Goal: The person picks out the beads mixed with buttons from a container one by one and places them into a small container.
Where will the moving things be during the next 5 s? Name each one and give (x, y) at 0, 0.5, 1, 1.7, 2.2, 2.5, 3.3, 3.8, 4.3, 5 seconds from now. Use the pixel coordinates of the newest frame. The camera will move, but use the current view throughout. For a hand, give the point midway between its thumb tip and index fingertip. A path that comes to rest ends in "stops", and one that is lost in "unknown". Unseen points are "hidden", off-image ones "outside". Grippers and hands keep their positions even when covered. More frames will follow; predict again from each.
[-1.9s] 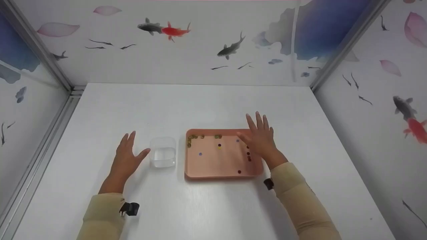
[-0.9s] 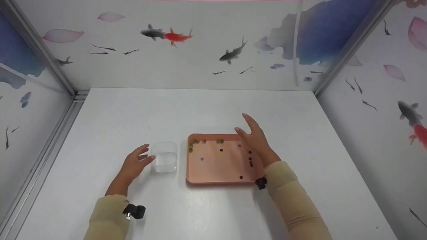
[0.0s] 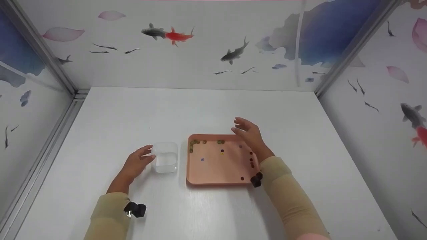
right hand: (237, 124) (231, 129) (229, 134) (226, 140) (225, 143) (225, 144) (227, 146) (228, 145) (226, 145) (225, 137)

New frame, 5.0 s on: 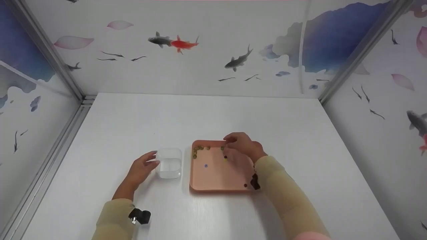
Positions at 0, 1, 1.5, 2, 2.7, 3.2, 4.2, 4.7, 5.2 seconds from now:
green glass bead: (225, 144) (220, 140) (215, 141) (207, 142) (192, 145) (183, 147) (171, 152) (169, 154) hidden
right hand: (228, 143) (222, 138) (217, 139) (208, 140) (194, 144) (185, 146) (173, 151) (171, 154) (170, 156)

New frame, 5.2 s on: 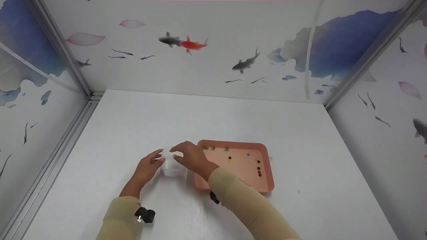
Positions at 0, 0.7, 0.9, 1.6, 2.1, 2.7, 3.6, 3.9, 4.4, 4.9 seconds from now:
right hand: (176, 154) (176, 150) (178, 150) (192, 145) (204, 141) (216, 142) (223, 144) (225, 144) stops

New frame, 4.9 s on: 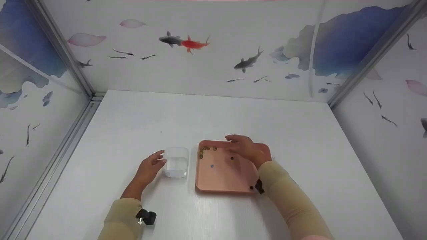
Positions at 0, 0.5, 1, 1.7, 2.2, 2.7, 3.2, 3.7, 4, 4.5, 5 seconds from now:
right hand: (229, 143) (232, 148) (233, 150) (231, 152) (232, 151) (232, 153) (233, 153) (233, 151) (232, 150) (231, 146) (230, 142)

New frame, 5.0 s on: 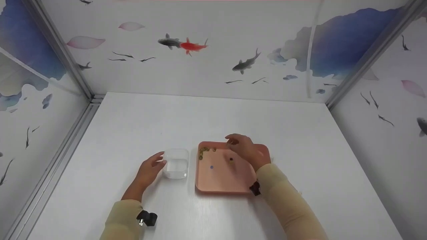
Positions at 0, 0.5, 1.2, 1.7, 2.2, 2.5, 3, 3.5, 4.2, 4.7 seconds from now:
green glass bead: (228, 144) (224, 143) (214, 144) (205, 145) (195, 146) (191, 147) (186, 150) (181, 154) (177, 156) (176, 159)
right hand: (229, 142) (225, 140) (215, 141) (206, 142) (197, 144) (193, 146) (188, 148) (183, 152) (178, 155) (177, 158)

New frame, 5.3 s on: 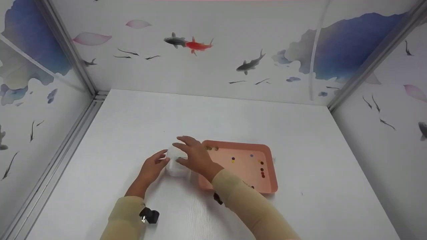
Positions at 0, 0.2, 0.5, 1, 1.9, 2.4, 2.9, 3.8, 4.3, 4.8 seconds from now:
right hand: (179, 152) (178, 151) (179, 151) (187, 149) (203, 143) (211, 139) (217, 137) (224, 136) stops

